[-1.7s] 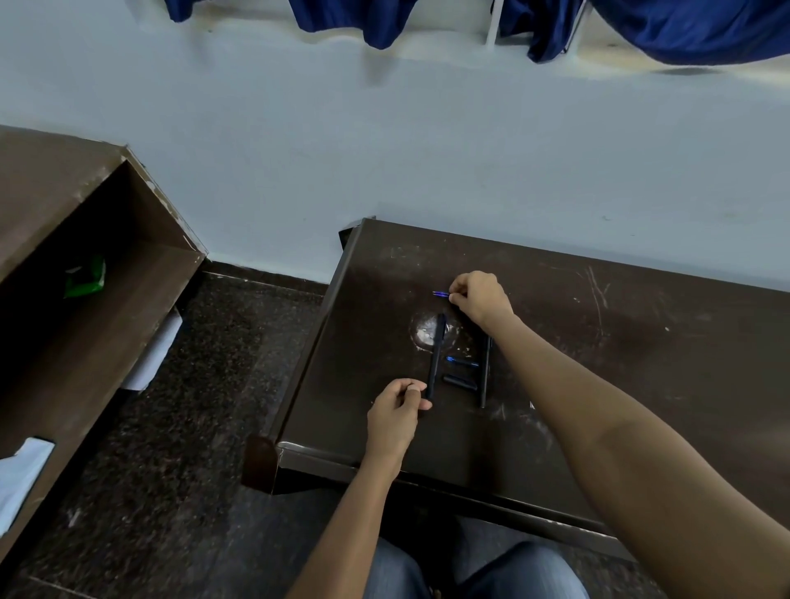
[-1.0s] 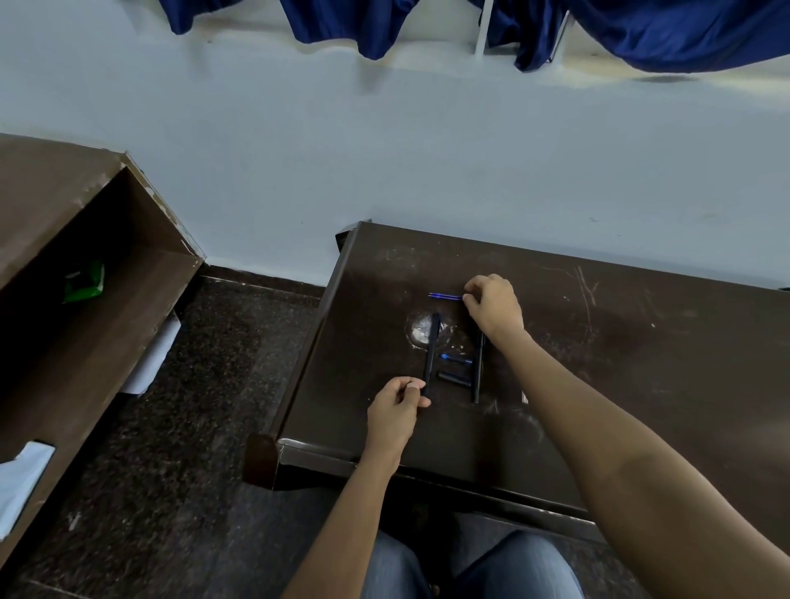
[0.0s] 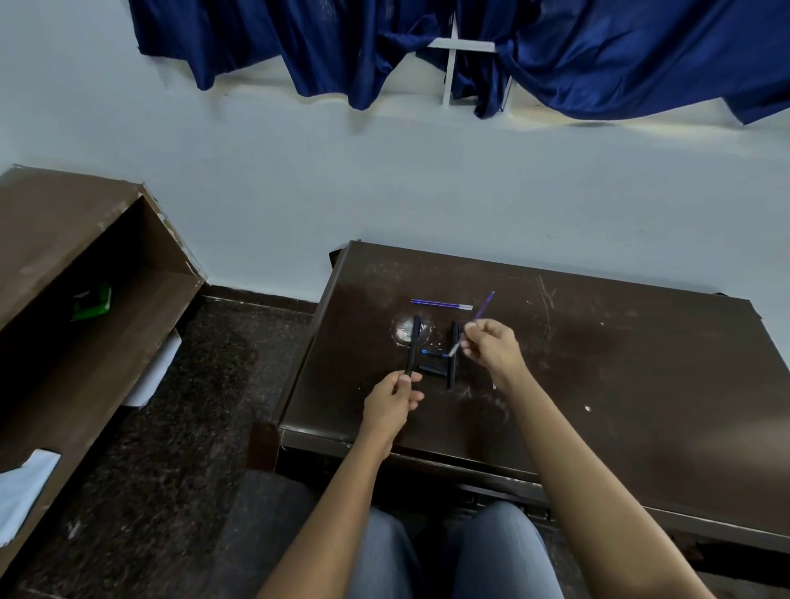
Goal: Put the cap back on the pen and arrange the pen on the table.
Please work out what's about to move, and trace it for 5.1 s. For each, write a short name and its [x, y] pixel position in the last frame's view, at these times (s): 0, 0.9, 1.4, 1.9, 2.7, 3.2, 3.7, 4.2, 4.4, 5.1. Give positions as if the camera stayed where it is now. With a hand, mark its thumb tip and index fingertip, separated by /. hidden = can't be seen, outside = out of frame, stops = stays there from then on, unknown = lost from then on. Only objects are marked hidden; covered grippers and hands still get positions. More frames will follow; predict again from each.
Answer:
black pen barrel: [397, 385] [396, 381] [390, 372] [396, 367] [415, 374] [429, 401] [435, 421] [438, 456] [440, 464] [428, 508]
black pen grip with blue tip: [434, 354] [434, 354] [434, 354] [439, 321] [469, 305] [483, 329] [481, 369] [469, 417] [474, 422] [468, 479]
blue pen refill: [472, 324] [422, 342] [405, 336] [414, 332] [424, 348] [443, 372] [451, 391] hidden hidden hidden
left hand: [404, 375]/[421, 375] [402, 372]/[416, 372] [393, 369]/[407, 367] [398, 365]/[414, 361] [420, 369]/[438, 358] [433, 395]/[460, 391] [432, 428]/[463, 428] [437, 449]/[464, 480] [433, 460]/[464, 496] [424, 489]/[451, 510]
right hand: [467, 328]/[466, 334] [420, 353]/[413, 354] [440, 346]/[431, 338] [439, 332]/[434, 329] [461, 313]/[457, 301] [470, 334]/[465, 322] [467, 379]/[460, 365] [459, 419]/[451, 417] [463, 427]/[455, 420] [459, 476]/[455, 473]

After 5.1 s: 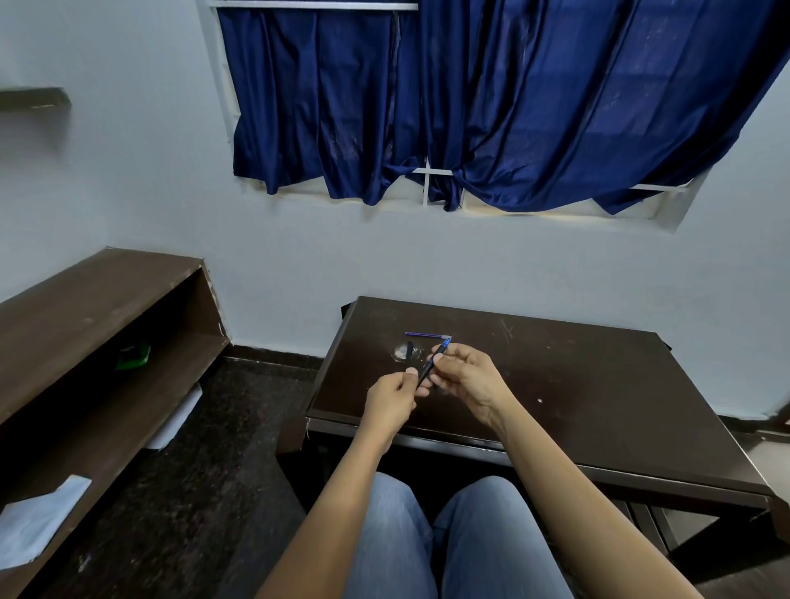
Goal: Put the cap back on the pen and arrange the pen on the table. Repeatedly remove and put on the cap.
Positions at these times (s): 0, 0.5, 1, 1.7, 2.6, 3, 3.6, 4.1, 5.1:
black pen barrel: [417, 380] [420, 384] [422, 389] [427, 401] [424, 403] [424, 407] [414, 399] [398, 381] [390, 372]
black pen grip with blue tip: [437, 353] [441, 361] [441, 369] [446, 376] [438, 381] [438, 381] [428, 382] [403, 366] [397, 361]
black pen cap: [420, 372] [420, 372] [420, 372] [420, 372] [420, 372] [420, 372] [420, 372] [420, 372] [417, 355]
left hand: [414, 367]/[430, 382] [419, 379]/[419, 381] [425, 382]/[424, 390] [428, 399]/[428, 402] [421, 397]/[436, 412] [422, 399]/[435, 417] [406, 398]/[419, 415] [392, 388]/[407, 395] [383, 378]/[397, 387]
right hand: [433, 358]/[431, 354] [435, 366]/[432, 363] [434, 376]/[432, 372] [436, 380]/[442, 385] [440, 377]/[430, 367] [439, 376]/[429, 368] [423, 379]/[421, 377] [445, 370]/[437, 366] [426, 358]/[417, 352]

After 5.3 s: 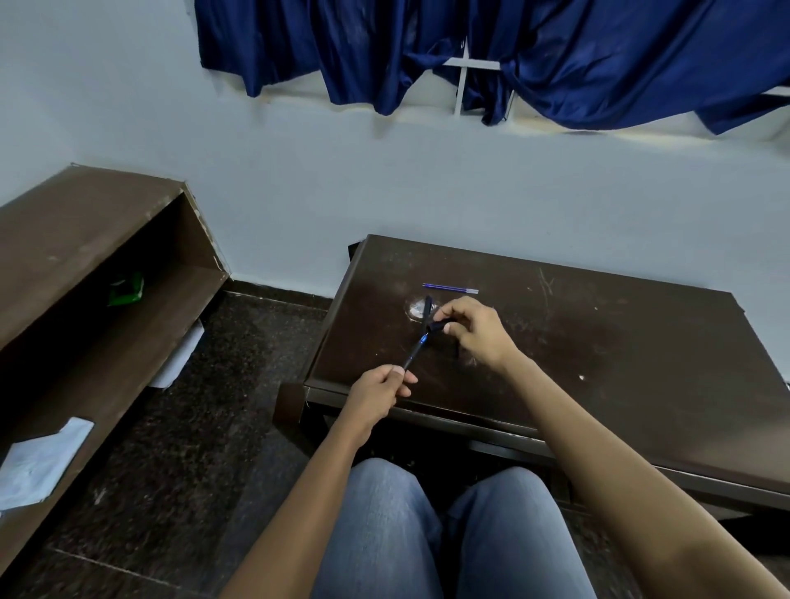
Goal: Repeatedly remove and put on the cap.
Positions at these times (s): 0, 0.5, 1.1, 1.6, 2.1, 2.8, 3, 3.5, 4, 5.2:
black pen barrel: [409, 362] [419, 370] [427, 369] [446, 323] [453, 320] [457, 321] [456, 321] [455, 335] stops
black pen barrel: [424, 325] [424, 325] [424, 325] hidden hidden hidden hidden hidden [438, 322] [413, 340]
black pen cap: [438, 324] [432, 352] [435, 361] [447, 312] [453, 310] stops
black pen cap: [427, 306] [427, 306] [427, 306] [427, 306] [427, 306] [427, 306] [427, 306] [427, 306] [452, 308] [453, 311]
left hand: [398, 367]/[416, 379] [409, 371]/[425, 380] [425, 369]/[426, 376] [443, 325]/[441, 336] [452, 318]/[444, 321] [455, 315]/[446, 317] [456, 318]/[447, 320] [439, 316]/[421, 307] [429, 333]/[437, 325] [416, 330]/[427, 345]
right hand: [451, 329]/[439, 319] [445, 350]/[429, 347] [439, 348]/[431, 344] [480, 367]/[473, 360] [469, 367]/[472, 336] [468, 367]/[460, 331] [468, 367]/[461, 332] [468, 368]/[463, 328] [463, 331]/[475, 319] [450, 306]/[446, 317]

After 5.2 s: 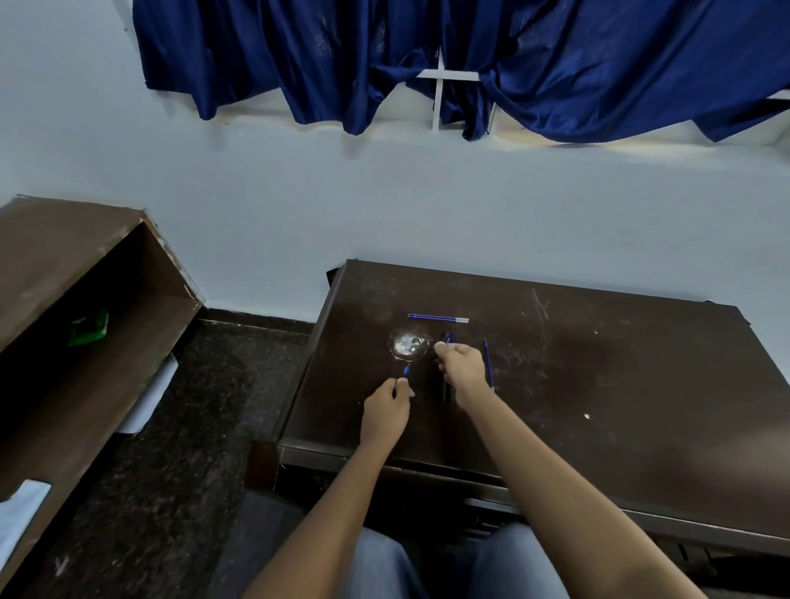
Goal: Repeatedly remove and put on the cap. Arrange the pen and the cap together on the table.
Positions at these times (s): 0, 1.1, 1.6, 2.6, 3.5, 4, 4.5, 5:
black pen barrel: [399, 385] [402, 382] [417, 379] [420, 406] [417, 396] [403, 390] [391, 389] [388, 385]
black pen cap: [442, 347] hidden hidden hidden hidden hidden [422, 377] [422, 377]
black pen grip with blue tip: [406, 371] [416, 362] [429, 360] [441, 386] [437, 381] [424, 370] [445, 341] [424, 366]
blue pen refill: hidden hidden hidden hidden hidden [416, 381] [404, 370] [400, 366]
left hand: [401, 378]/[414, 394] [410, 378]/[417, 390] [419, 376]/[427, 392] [429, 399]/[446, 417] [426, 396]/[437, 398] [410, 388]/[421, 387] [394, 386]/[407, 392] [393, 380]/[405, 384]
right hand: [439, 347]/[434, 359] [407, 360]/[411, 366] [420, 366]/[414, 362] [436, 385]/[429, 392] [428, 384]/[423, 373] [419, 373]/[412, 364] [445, 344]/[449, 336] [430, 370]/[425, 364]

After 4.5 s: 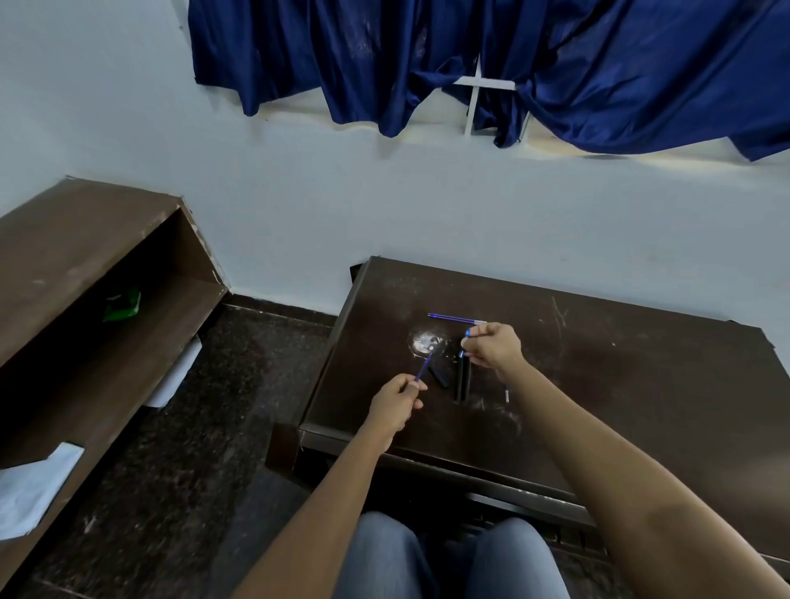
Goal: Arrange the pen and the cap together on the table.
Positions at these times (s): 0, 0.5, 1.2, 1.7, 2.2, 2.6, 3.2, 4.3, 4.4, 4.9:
black pen barrel: [410, 384] [406, 380] [411, 363] [401, 376] [403, 378] [404, 376] [418, 375] [410, 366] [410, 365] [402, 364]
black pen grip with blue tip: [464, 342] [442, 365] [446, 369] [446, 369] [446, 369] [446, 369] [446, 369] [446, 369] [446, 369] [441, 360]
blue pen refill: [423, 367] [419, 363] [451, 305] [446, 305] [443, 313] [455, 316] stops
blue pen refill: [506, 387] [506, 387] [506, 387] [506, 387] [506, 387] [506, 387] [489, 355] [421, 347] [420, 345] [408, 345]
left hand: [413, 382]/[425, 388] [412, 375]/[423, 380] [418, 359]/[429, 362] [405, 369]/[416, 376] [405, 371]/[413, 383] [407, 374]/[417, 384] [418, 370]/[432, 384] [409, 363]/[424, 371] [409, 362]/[424, 371] [400, 363]/[414, 368]
right hand: [464, 346]/[469, 338] [447, 369]/[442, 363] [455, 297]/[455, 292] [452, 304]/[444, 306] [453, 309]/[444, 310] [485, 308]/[491, 309] [488, 363]/[488, 370] [462, 365]/[455, 363] [463, 370]/[456, 366] [443, 364]/[440, 357]

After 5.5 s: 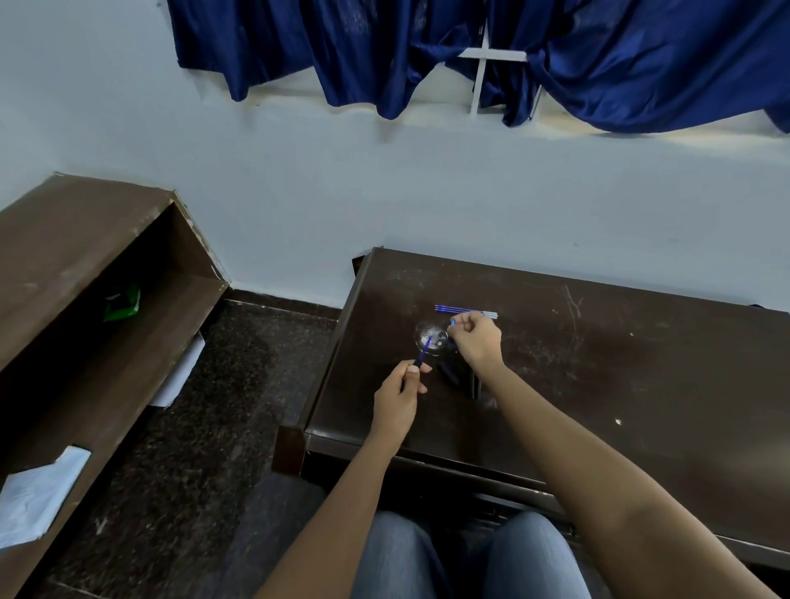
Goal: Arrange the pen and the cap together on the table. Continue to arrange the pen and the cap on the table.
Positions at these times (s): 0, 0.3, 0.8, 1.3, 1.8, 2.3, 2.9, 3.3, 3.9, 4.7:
black pen barrel: [417, 363] [422, 360] [438, 368] [462, 406] [470, 436] [466, 450] [455, 458] [462, 453] [467, 454] [465, 445]
black pen grip with blue tip: [452, 329] [453, 308] [476, 314] [496, 356] [497, 396] [492, 413] [482, 423] [486, 423] [488, 419] [483, 416]
blue pen refill: [426, 346] [435, 348] [464, 385] [505, 475] hidden hidden hidden hidden hidden hidden
left hand: [414, 365]/[429, 371] [417, 356]/[437, 365] [433, 366]/[456, 376] [458, 401]/[484, 417] [477, 434]/[489, 434] [472, 447]/[474, 448] [482, 455]/[467, 446] [471, 447]/[471, 454] [473, 454]/[477, 460] [463, 441]/[485, 462]
right hand: [453, 331]/[452, 326] [455, 307]/[453, 302] [489, 302]/[485, 303] [505, 340]/[499, 341] [507, 383]/[499, 377] [499, 408]/[492, 397] [496, 409]/[492, 406] [491, 411]/[489, 414] [490, 409]/[488, 411] [482, 406]/[466, 397]

